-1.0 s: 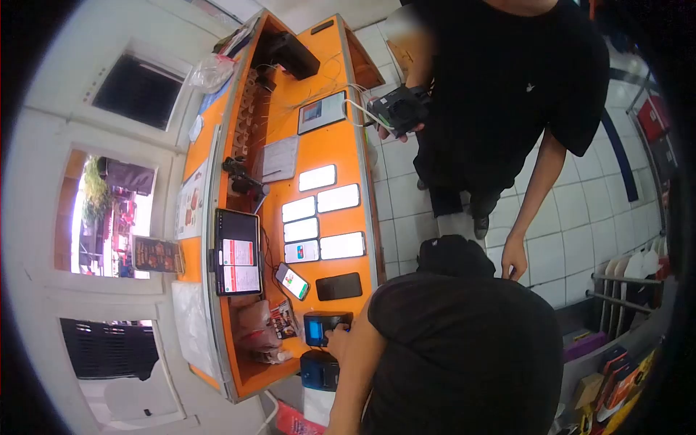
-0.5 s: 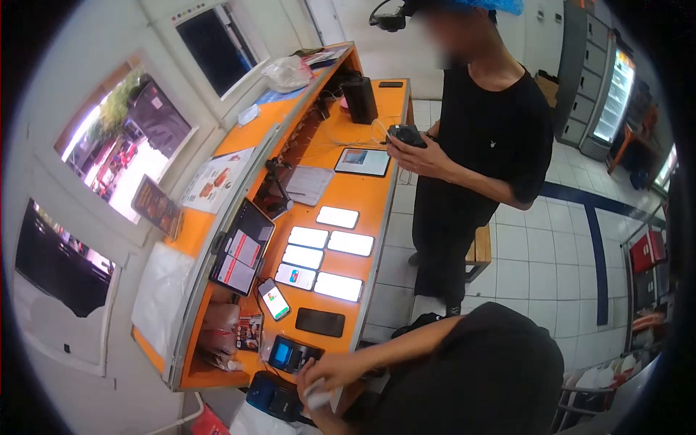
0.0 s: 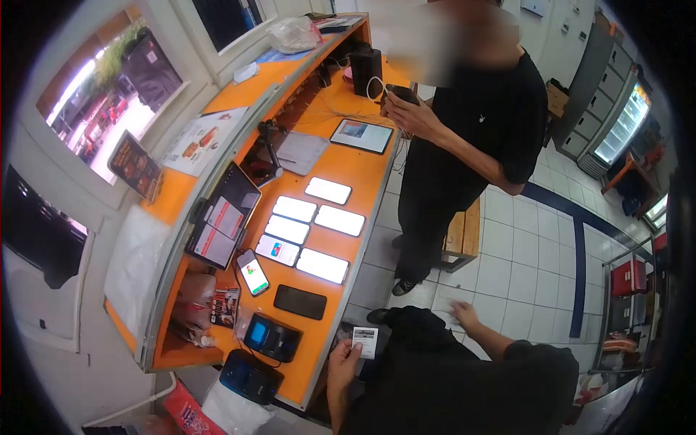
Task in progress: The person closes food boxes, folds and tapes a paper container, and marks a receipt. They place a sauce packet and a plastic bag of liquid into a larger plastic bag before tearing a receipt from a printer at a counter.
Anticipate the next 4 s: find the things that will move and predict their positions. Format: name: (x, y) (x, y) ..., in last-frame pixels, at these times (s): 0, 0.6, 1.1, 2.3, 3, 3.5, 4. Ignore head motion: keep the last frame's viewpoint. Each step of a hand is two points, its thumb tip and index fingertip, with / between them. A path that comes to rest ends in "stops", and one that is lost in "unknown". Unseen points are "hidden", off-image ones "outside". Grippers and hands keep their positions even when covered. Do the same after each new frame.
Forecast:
white printed receipt: (365, 341) (368, 331) (362, 331) (327, 354) (336, 343) (359, 328) (361, 333)
left hand: (359, 344)/(360, 342) (362, 334)/(364, 332) (356, 333)/(359, 332) (323, 357)/(326, 355) (333, 348)/(333, 342) (358, 333)/(358, 324) (359, 330)/(360, 329)
right hand: (451, 303)/(450, 306) (462, 357)/(459, 363) (450, 287)/(452, 284) (359, 96)/(365, 79) (366, 277)/(362, 271) (357, 293)/(350, 280) (347, 309)/(343, 312)

